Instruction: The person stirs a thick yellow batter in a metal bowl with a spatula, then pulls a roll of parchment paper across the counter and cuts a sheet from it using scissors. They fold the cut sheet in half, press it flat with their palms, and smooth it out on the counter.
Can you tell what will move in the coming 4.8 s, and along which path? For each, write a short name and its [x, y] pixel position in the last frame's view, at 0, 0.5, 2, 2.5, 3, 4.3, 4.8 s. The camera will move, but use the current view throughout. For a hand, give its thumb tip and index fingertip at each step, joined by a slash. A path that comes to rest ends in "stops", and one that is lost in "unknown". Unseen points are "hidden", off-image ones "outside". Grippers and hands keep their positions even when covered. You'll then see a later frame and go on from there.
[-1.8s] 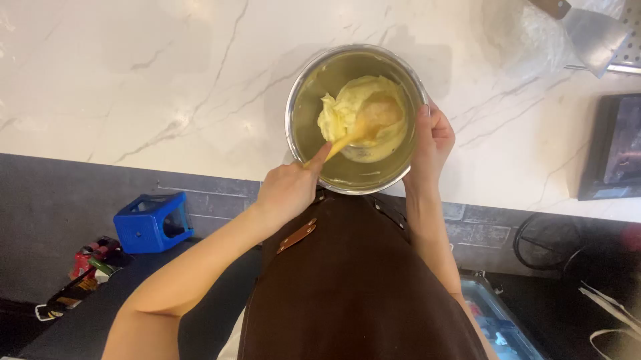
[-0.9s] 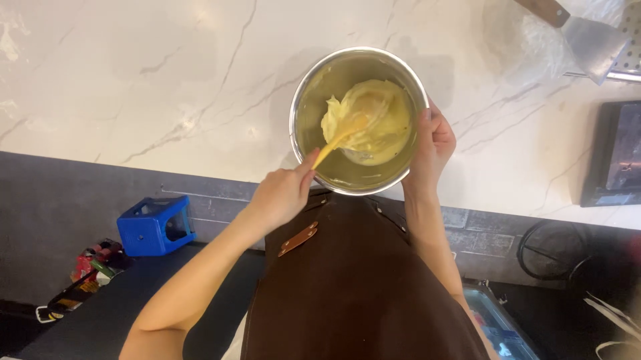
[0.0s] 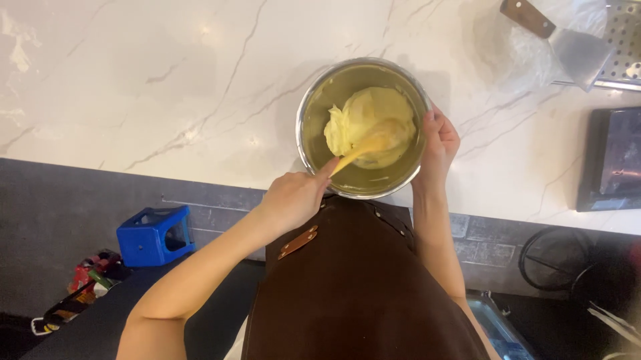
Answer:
metal mixing bowl of yellow batter: [365, 128] [380, 117] [385, 115] [382, 126] [376, 136] [389, 124] [372, 124]
yellow spatula: [354, 154] [330, 127] [342, 153] [341, 155] [344, 154] [373, 139] [363, 133]
left hand: [326, 185]/[335, 157] [308, 161]/[311, 136] [300, 180]/[322, 151] [295, 162]/[327, 151] [312, 150]/[334, 149] [346, 146]/[359, 136] [329, 141]/[343, 133]
right hand: [433, 113]/[420, 102] [451, 123]/[437, 137] [456, 121]/[444, 133] [453, 105]/[440, 106] [399, 72]/[401, 86] [456, 134]/[462, 117] [428, 80]/[420, 68]

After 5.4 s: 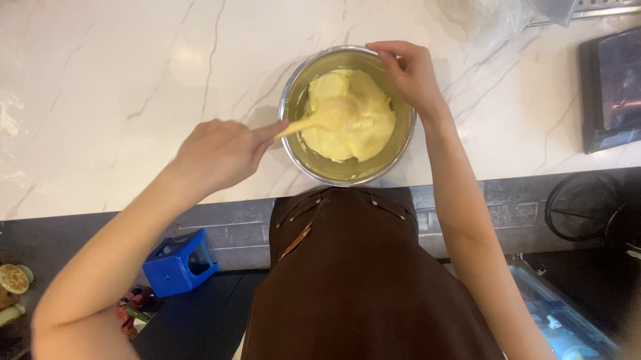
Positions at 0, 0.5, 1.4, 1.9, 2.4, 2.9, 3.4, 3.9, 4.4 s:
metal mixing bowl of yellow batter: [348, 115] [350, 118] [348, 116] [352, 123] [337, 113] [329, 110] stops
yellow spatula: [303, 124] [293, 150] [289, 129] [327, 71] [276, 128] [285, 172] [334, 179] [324, 148] [309, 151]
left hand: [273, 142]/[281, 123] [253, 168]/[282, 143] [251, 147]/[273, 116] [294, 80]/[292, 80] [248, 149]/[246, 153] [268, 196]/[270, 190] [327, 180]/[328, 197] [321, 165]/[336, 161] [290, 186]/[294, 152]
right hand: [381, 53]/[370, 48] [383, 54]/[373, 50] [377, 50]/[365, 49] [362, 53]/[351, 54] [377, 54]/[370, 49] [396, 90]/[397, 78] [401, 99]/[394, 86] [401, 98]/[395, 85] [399, 97]/[400, 83]

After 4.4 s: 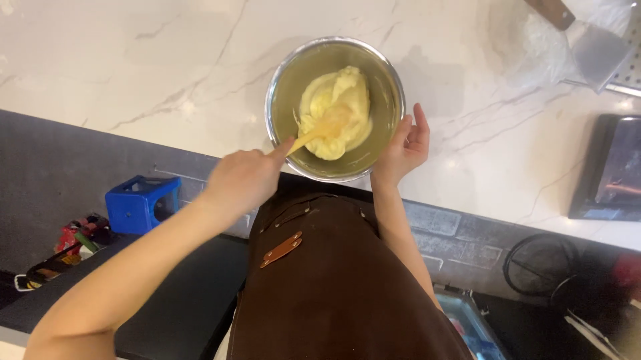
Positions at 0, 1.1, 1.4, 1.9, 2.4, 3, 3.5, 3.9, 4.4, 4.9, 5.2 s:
metal mixing bowl of yellow batter: [335, 109] [358, 109] [404, 99] [418, 89] stops
yellow spatula: [303, 140] [328, 110] [373, 120] stops
left hand: [274, 169]/[289, 136] [295, 142]/[311, 111] [349, 159]/[364, 130] [263, 196]/[259, 192] [196, 297]/[206, 275] [177, 213]/[177, 218] [162, 176]/[158, 174] [154, 140]/[149, 136] [147, 129]/[144, 124] [152, 142]/[153, 137] [141, 136]/[138, 132]
right hand: [406, 120]/[411, 107] [433, 106]/[432, 96] [487, 82]/[485, 74] [468, 145]/[486, 126] [248, 253]/[243, 238] [169, 180]/[167, 170] [175, 144]/[173, 139] [172, 94]/[169, 82] [118, 49]/[119, 40] [108, 63]/[109, 57] [132, 80]/[134, 76]

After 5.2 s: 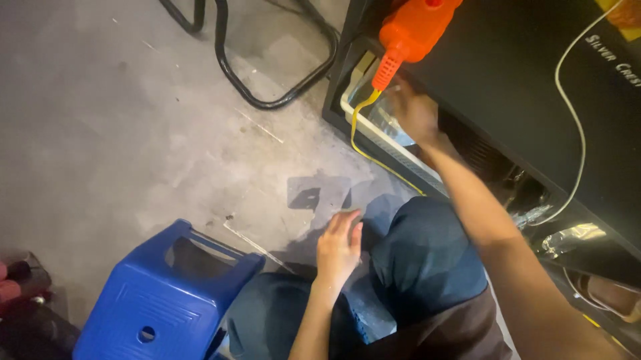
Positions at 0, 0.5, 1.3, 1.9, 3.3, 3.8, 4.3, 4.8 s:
roll of white parchment paper: hidden hidden hidden [392, 218] hidden outside outside outside
small steel bowl: hidden [396, 96] [379, 119] [379, 119] hidden hidden hidden hidden
left hand: [360, 224]/[359, 212] [367, 221]/[366, 208] [366, 229]/[365, 216] [348, 252]/[346, 236] unknown
right hand: [394, 89]/[397, 80] [447, 109]/[448, 107] [426, 125]/[438, 116] [398, 259]/[406, 238] unknown

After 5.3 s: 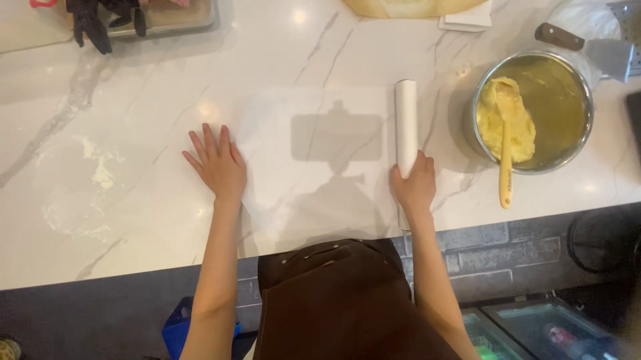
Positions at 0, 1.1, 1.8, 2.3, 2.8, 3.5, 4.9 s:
roll of white parchment paper: [407, 153] [443, 147] [412, 134] [427, 147] [276, 241] stops
left hand: [232, 147]/[224, 126] [399, 210]/[412, 193] [318, 160]/[316, 137] [313, 191]/[313, 186] [370, 359]/[380, 351] outside outside
right hand: [395, 168]/[415, 151] [420, 182]/[403, 166] [395, 167]/[412, 141] [415, 183]/[435, 164] [371, 322]/[375, 304] outside outside

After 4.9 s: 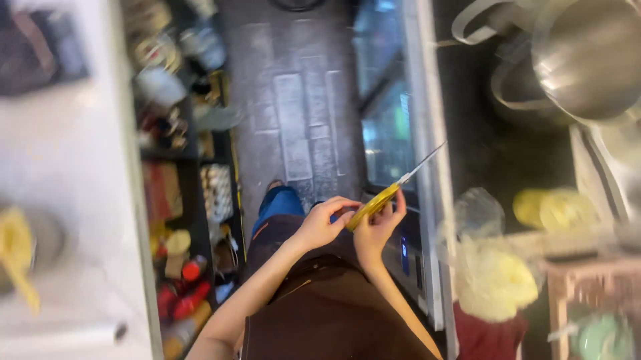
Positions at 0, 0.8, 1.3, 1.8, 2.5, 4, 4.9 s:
roll of white parchment paper: [55, 333] [55, 333] outside outside outside stops
yellow-handled scissors: [394, 188] [23, 94] outside outside outside outside outside
left hand: [351, 215]/[358, 205] [201, 115]/[194, 107] [125, 38]/[111, 44] [126, 51]/[116, 59] [234, 62]/[237, 70] [292, 44]/[284, 60] [295, 36]/[286, 52]
right hand: [362, 204]/[397, 191] [213, 128]/[200, 107] [164, 14]/[169, 2] outside outside outside outside

